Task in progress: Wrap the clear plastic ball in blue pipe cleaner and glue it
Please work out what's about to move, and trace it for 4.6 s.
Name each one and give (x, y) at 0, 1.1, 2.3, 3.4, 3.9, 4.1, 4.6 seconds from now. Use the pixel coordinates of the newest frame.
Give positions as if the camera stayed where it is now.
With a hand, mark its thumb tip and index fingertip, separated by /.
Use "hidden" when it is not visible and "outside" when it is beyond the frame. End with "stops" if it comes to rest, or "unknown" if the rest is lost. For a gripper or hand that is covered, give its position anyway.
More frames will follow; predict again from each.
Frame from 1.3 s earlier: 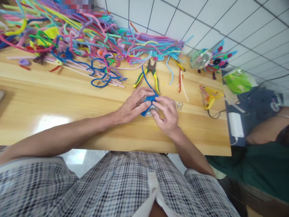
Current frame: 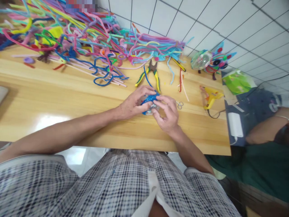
left hand: (152, 104)/(156, 97) (152, 110)/(157, 99) (152, 111)/(154, 99) (153, 115)/(157, 100) stops
right hand: (153, 109)/(153, 103) (159, 102)/(159, 104) (155, 106)/(158, 104) (157, 108)/(159, 103) (156, 108)/(158, 108) (158, 107)/(161, 109) (157, 106)/(160, 108)

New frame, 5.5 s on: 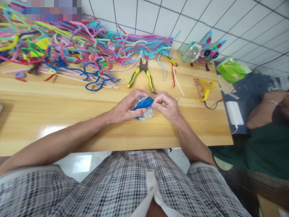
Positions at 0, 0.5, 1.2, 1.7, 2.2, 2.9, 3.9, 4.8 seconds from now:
clear plastic ball wrapped with blue pipe cleaner: (144, 108) (145, 107) (143, 103) stops
yellow hot glue gun: (207, 86) (207, 86) (207, 86) (208, 84) (176, 99) (173, 99) stops
left hand: (147, 112)/(148, 99) (147, 112)/(148, 98) (146, 111)/(145, 92) (146, 112)/(146, 94) (145, 110)/(145, 92) (146, 111)/(146, 92) stops
right hand: (150, 104)/(154, 106) (150, 111)/(156, 112) (205, 94)/(216, 92) (200, 88)/(201, 87) (171, 107)/(173, 108) (169, 108)/(169, 110) (169, 109)/(169, 111) (168, 110)/(169, 111)

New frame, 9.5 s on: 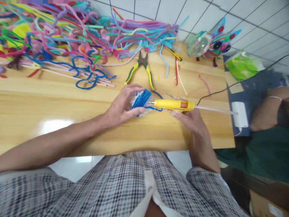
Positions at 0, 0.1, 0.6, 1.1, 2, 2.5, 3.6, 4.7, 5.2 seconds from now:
yellow hot glue gun: (175, 105) (174, 105) (175, 105) (174, 105) (175, 106) (175, 105) (175, 107) (198, 98) (225, 90)
right hand: (167, 112)/(166, 111) (168, 112)/(166, 111) (168, 112)/(167, 111) (166, 112)/(166, 111) (167, 114)/(167, 112) (168, 114)/(168, 113) (167, 116)/(166, 111) (190, 106)/(181, 105) (218, 89)/(216, 91)

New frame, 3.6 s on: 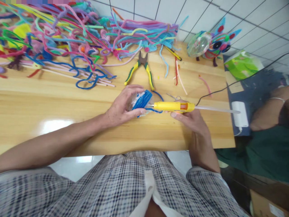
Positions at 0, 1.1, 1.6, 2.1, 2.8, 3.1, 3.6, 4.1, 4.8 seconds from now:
yellow hot glue gun: (174, 107) (196, 97) (224, 89) (227, 91) stops
right hand: (167, 115)/(166, 111) (190, 106)/(181, 105) (218, 89)/(216, 91) (216, 96)/(229, 101) (152, 104)/(153, 106) (149, 100)/(152, 103) stops

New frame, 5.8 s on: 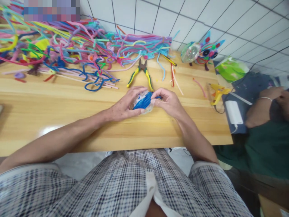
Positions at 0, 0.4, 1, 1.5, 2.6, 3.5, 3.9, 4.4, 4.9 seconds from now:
left hand: (144, 113)/(149, 92) (148, 106)/(144, 94) (149, 106)/(150, 91) (144, 101)/(148, 90) (146, 100)/(145, 93) (149, 103)/(146, 94) stops
right hand: (149, 101)/(152, 100) (146, 102)/(149, 100) (149, 100)/(154, 98) (148, 100)/(149, 90) (147, 100)/(148, 91) (147, 103)/(150, 103) (148, 105)/(152, 105) (147, 107)/(152, 107) (147, 105)/(151, 105)

